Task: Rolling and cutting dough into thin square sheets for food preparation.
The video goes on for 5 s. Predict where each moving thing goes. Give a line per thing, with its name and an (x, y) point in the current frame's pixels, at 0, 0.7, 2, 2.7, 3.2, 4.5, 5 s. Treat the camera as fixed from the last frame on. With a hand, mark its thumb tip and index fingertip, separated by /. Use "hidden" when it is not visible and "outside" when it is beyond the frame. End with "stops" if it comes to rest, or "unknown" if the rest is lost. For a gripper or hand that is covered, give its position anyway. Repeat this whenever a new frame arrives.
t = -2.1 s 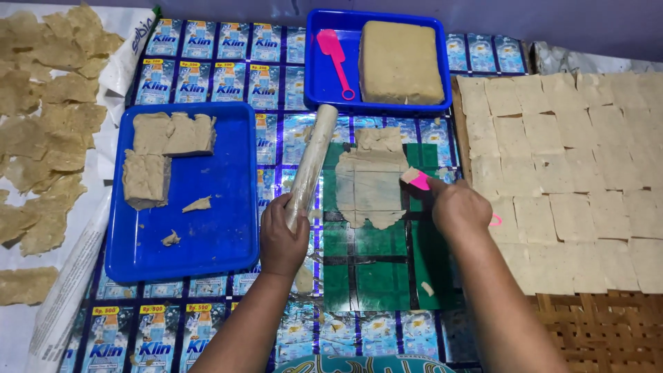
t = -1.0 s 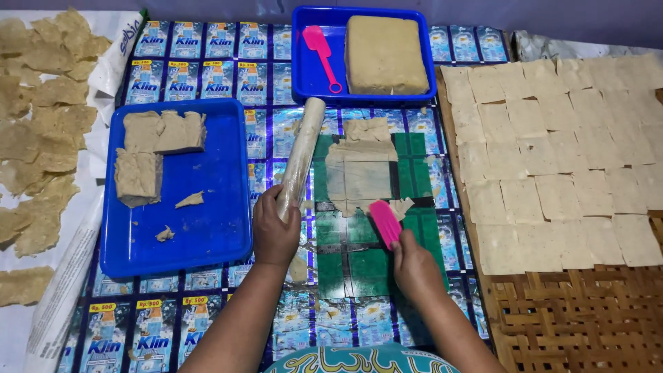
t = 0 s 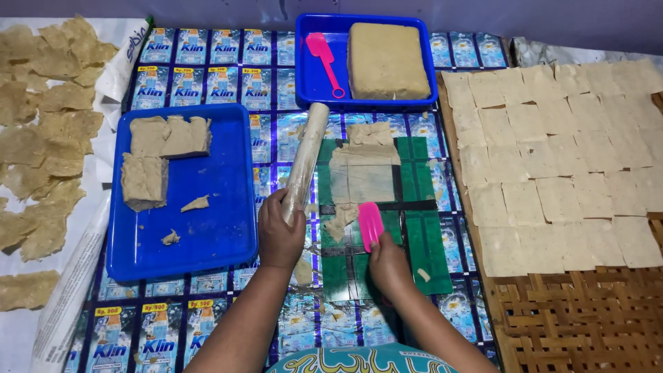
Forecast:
pink plastic spatula: (375, 245) (407, 208) (366, 198) (401, 205) (386, 202) stops
thin cut dough square: (371, 183) (371, 183) (363, 180) (352, 179) (427, 234) (652, 208) outside
crumpled dough trimmings: (341, 221) (316, 242) stops
left hand: (297, 208)/(288, 192) (299, 207)/(292, 191) (337, 163)/(363, 169) (318, 145)/(350, 165) (402, 187)/(419, 215) (475, 259)/(475, 234) (476, 261)/(476, 235)
right hand: (374, 245)/(376, 247) (405, 217)/(409, 226) (376, 218)/(376, 211) (402, 217)/(396, 218) (467, 234)/(450, 232) outside outside

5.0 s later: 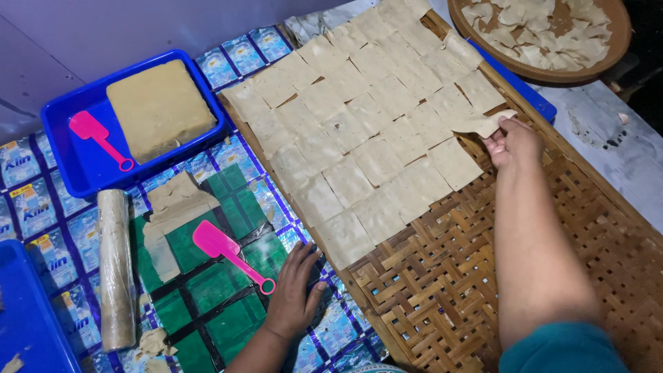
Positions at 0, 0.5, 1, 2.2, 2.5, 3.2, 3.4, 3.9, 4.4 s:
pink plastic spatula: (233, 256) (233, 256) (233, 256) (233, 256) (228, 270) (186, 242) (221, 226) (249, 298) (266, 259)
rolled dough sheet: (176, 212) (176, 212) (176, 212) (176, 212) (176, 212) (162, 225) (164, 221) (131, 235) (168, 213)
thin cut dough square: (483, 124) (482, 140) (483, 143) (460, 181) stops
left hand: (326, 283)/(319, 254) (325, 282)/(319, 254) (324, 282)/(319, 254) (141, 314)/(131, 302) (133, 335)/(121, 320) (84, 365)/(95, 330) (112, 372)/(99, 355) (144, 359)/(139, 343) (185, 217)/(172, 219)
right hand: (505, 121)/(505, 118) (506, 146)/(505, 144) (505, 155)/(506, 151) (248, 276)/(253, 260) (238, 279)/(239, 271) (205, 248)/(182, 244) (228, 237)/(222, 229) (257, 310)/(255, 303) (277, 269)/(279, 262)

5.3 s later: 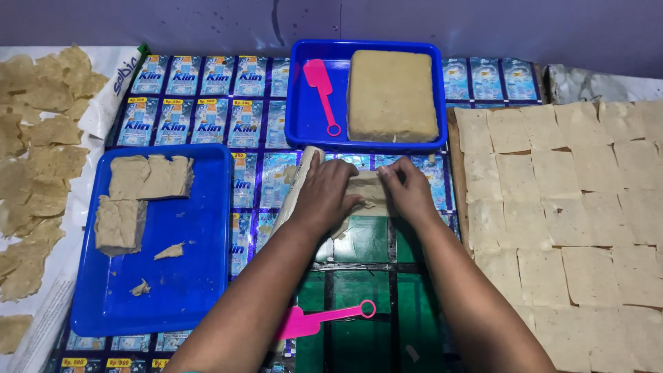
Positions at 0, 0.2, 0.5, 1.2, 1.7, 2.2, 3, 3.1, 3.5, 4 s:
plastic-wrapped rolling pin: (288, 207) (288, 207) (288, 207) (291, 211) (364, 232) (363, 205) (358, 213) (358, 213) (357, 214) (357, 220)
rolled dough sheet: (368, 193) (369, 217) (365, 226) (358, 200) stops
left hand: (361, 202)/(355, 172) (361, 218)/(357, 208) (354, 247)/(349, 193) (313, 229)/(277, 189) (345, 264)/(350, 222) (342, 191)/(323, 193) (329, 187)/(319, 198) (330, 188)/(318, 199) (326, 198)/(318, 202) (318, 192)/(313, 162)
right hand: (381, 172)/(385, 175) (379, 219)/(390, 219) (369, 255)/(377, 252) (385, 218)/(387, 221) (384, 232)/(397, 205) (391, 185)/(405, 194) (391, 192)/(400, 202) (389, 192)/(398, 201) (388, 197)/(400, 201) (382, 185)/(395, 154)

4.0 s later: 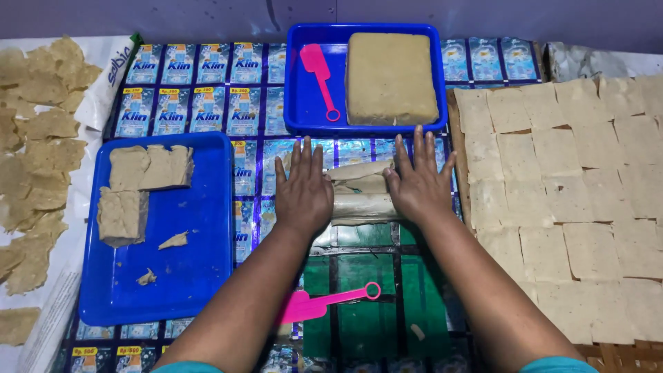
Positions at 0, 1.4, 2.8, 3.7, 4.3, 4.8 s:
plastic-wrapped rolling pin: (363, 205) (359, 204) (354, 281) (356, 241) (358, 205) (357, 241)
left hand: (325, 177)/(319, 148) (326, 157)/(310, 130) (327, 287)/(317, 254) (330, 233)/(318, 202) (329, 163)/(314, 135) (332, 246)/(322, 216)
right hand: (388, 169)/(399, 139) (386, 155)/(402, 124) (385, 289)/(404, 254) (379, 239)/(408, 205) (384, 162)/(399, 131) (345, 286)/(348, 260)

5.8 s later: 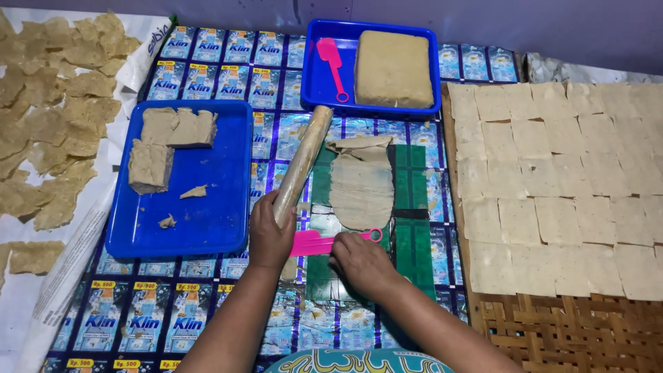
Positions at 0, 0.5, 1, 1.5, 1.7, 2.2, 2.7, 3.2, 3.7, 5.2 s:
pink plastic spatula: (331, 242) (333, 269) (423, 221) (434, 201) (421, 201) (378, 197) (437, 176) (426, 166) (383, 164) (397, 214)
right hand: (329, 258)/(336, 249) (323, 269)/(329, 261) (411, 224)/(413, 220) (420, 200)/(422, 202) (409, 201)/(413, 203) (363, 204)/(364, 201) (427, 178)/(427, 178) (415, 168)/(415, 168) (372, 169)/(372, 167) (390, 202)/(397, 206)

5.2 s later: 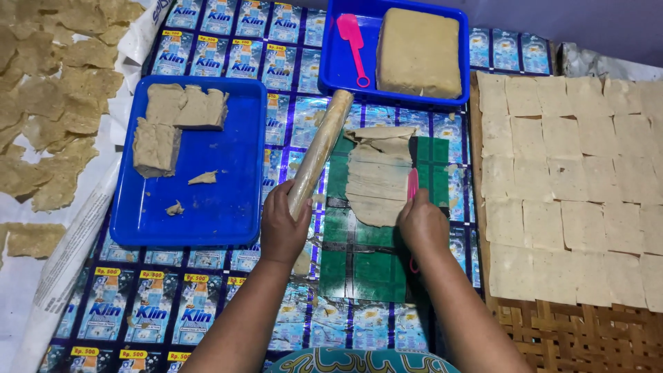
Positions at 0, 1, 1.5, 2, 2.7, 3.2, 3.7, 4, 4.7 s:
pink plastic spatula: (413, 212) (361, 251) (363, 216) (383, 193) (406, 250) (363, 251) (345, 239) (382, 235) (438, 197)
curled dough offcut strip: hidden hidden hidden hidden (377, 214) (348, 217) (337, 207) (355, 206) (419, 193)
right hand: (409, 201)/(416, 205) (359, 243)/(367, 233) (360, 209)/(371, 202) (379, 192)/(387, 195) (404, 247)/(398, 253) (365, 259)/(371, 255) (355, 259)/(345, 233) (388, 242)/(380, 222) (437, 206)/(433, 192)

